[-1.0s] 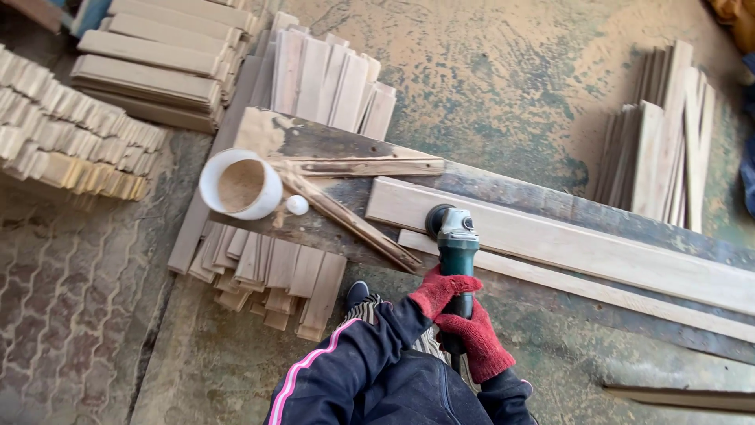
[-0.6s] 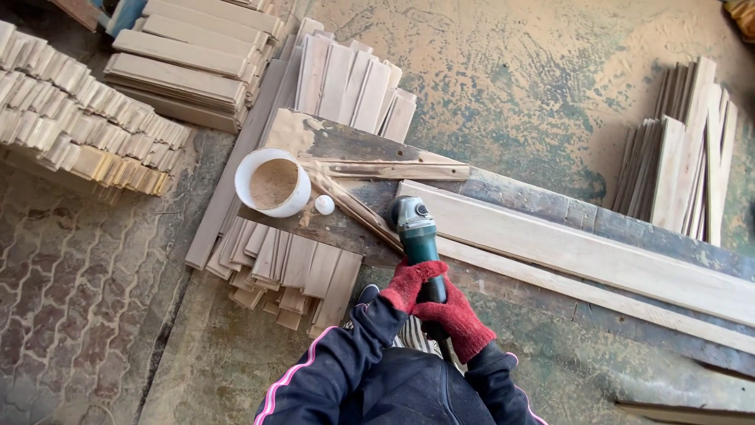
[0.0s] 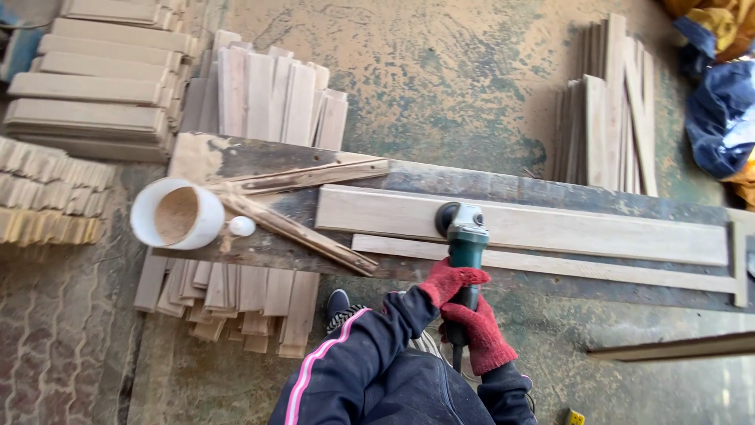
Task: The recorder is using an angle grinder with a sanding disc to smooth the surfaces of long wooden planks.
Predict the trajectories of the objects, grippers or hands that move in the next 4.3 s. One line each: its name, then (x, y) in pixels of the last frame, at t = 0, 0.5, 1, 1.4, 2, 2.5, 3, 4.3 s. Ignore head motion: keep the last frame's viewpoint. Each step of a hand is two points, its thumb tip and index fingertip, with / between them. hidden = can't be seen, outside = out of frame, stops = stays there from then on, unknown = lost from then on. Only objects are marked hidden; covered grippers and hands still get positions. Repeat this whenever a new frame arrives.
teal angle grinder with sanding disc: (466, 251) (472, 248) (370, 240) (353, 231) (365, 234) (356, 237) (486, 249) (440, 238)
left hand: (481, 279)/(473, 271) (489, 275)/(479, 267) (394, 261)/(390, 255) (377, 248)/(374, 245) (391, 255)/(386, 250) (384, 257)/(380, 251) (495, 274)/(486, 264) (459, 258)/(452, 253)
right hand: (450, 310)/(450, 302) (457, 307)/(458, 298) (374, 303)/(380, 286) (359, 292)/(363, 272) (375, 298)/(377, 280) (366, 300)/(370, 277) (460, 299)/(459, 290) (444, 298)/(441, 280)

